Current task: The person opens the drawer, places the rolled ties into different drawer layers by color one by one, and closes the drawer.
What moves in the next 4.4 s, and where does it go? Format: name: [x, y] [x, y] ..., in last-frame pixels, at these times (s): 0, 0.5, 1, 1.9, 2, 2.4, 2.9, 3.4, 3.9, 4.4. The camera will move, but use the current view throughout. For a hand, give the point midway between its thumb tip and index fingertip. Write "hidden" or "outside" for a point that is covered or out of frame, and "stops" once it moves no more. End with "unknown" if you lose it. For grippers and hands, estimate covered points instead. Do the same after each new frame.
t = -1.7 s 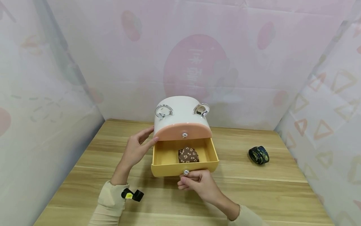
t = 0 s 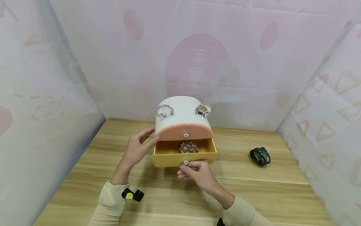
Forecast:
yellow drawer: [185, 156] [184, 151] [184, 147] stops
right hand: [175, 167] [174, 161] [174, 156] [174, 152] [174, 152] [178, 159] [179, 165] [175, 164] stops

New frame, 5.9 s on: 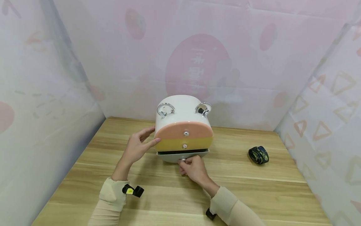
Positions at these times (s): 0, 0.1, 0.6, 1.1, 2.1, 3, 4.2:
gray-green drawer: [182, 156] [182, 157] [183, 161] [184, 166] [184, 171] stops
right hand: [175, 166] [175, 166] [176, 172] [177, 180] [178, 188] [214, 176] [259, 163]

